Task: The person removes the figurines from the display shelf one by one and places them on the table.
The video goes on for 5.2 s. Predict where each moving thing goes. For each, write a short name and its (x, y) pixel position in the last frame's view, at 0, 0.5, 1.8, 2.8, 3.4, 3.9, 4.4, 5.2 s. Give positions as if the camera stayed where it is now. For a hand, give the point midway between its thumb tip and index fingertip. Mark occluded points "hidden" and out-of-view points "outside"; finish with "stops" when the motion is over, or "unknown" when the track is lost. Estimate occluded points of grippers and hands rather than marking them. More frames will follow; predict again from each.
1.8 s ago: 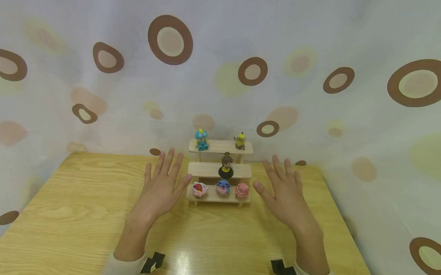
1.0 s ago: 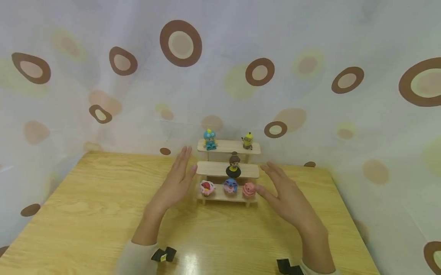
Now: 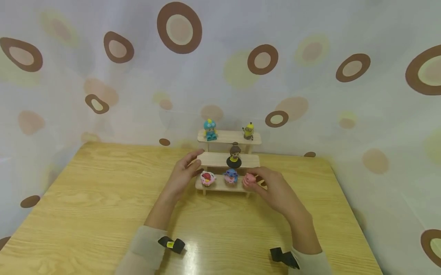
pink round figurine: (249, 180) (218, 204) (201, 210) stops
blue and pink Stitch figurine: (231, 177) (231, 177) (231, 177) (230, 177) (225, 189) (218, 206) stops
right hand: (250, 178) (221, 200) (236, 171) (233, 174) (227, 190) (220, 205) (220, 205) (218, 178)

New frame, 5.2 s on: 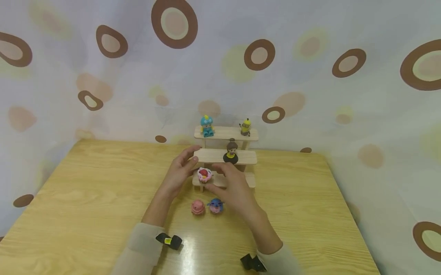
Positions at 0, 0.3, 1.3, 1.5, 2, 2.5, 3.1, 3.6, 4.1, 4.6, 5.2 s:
white and pink figurine with red top: (205, 175) (205, 175) (228, 175) (236, 182) (238, 204) stops
right hand: (215, 175) (210, 172) (232, 173) (238, 180) (241, 200) (241, 202) (246, 196) (258, 166) (247, 156) (236, 154) (235, 152)

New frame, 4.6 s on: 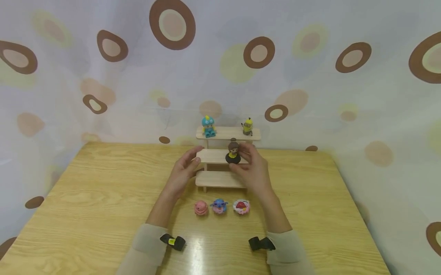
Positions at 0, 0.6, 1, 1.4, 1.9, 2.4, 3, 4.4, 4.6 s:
girl figurine in black and yellow dress: (233, 152) (233, 153) (233, 153) (239, 155) (259, 164) (271, 190) (268, 202) (267, 208) (267, 208)
right hand: (239, 154) (237, 152) (236, 153) (244, 154) (262, 165) (277, 189) (272, 197) (266, 136) (260, 128)

